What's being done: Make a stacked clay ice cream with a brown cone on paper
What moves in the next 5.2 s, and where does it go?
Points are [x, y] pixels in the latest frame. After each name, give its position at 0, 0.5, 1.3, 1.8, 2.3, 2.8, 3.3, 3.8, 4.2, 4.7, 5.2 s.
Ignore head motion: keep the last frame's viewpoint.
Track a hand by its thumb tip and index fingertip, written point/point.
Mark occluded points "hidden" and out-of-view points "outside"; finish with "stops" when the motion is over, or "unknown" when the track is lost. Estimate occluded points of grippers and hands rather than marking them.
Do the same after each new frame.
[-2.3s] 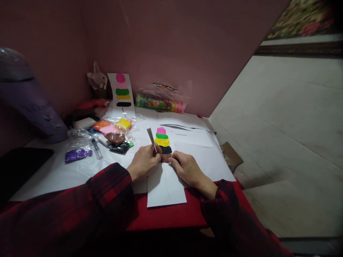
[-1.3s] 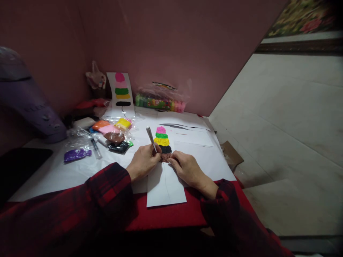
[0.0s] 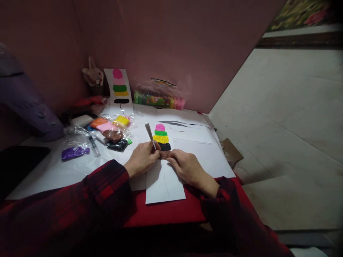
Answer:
right hand: [169, 159]/[171, 162] [169, 160]/[171, 162] [173, 154]/[174, 160] stops

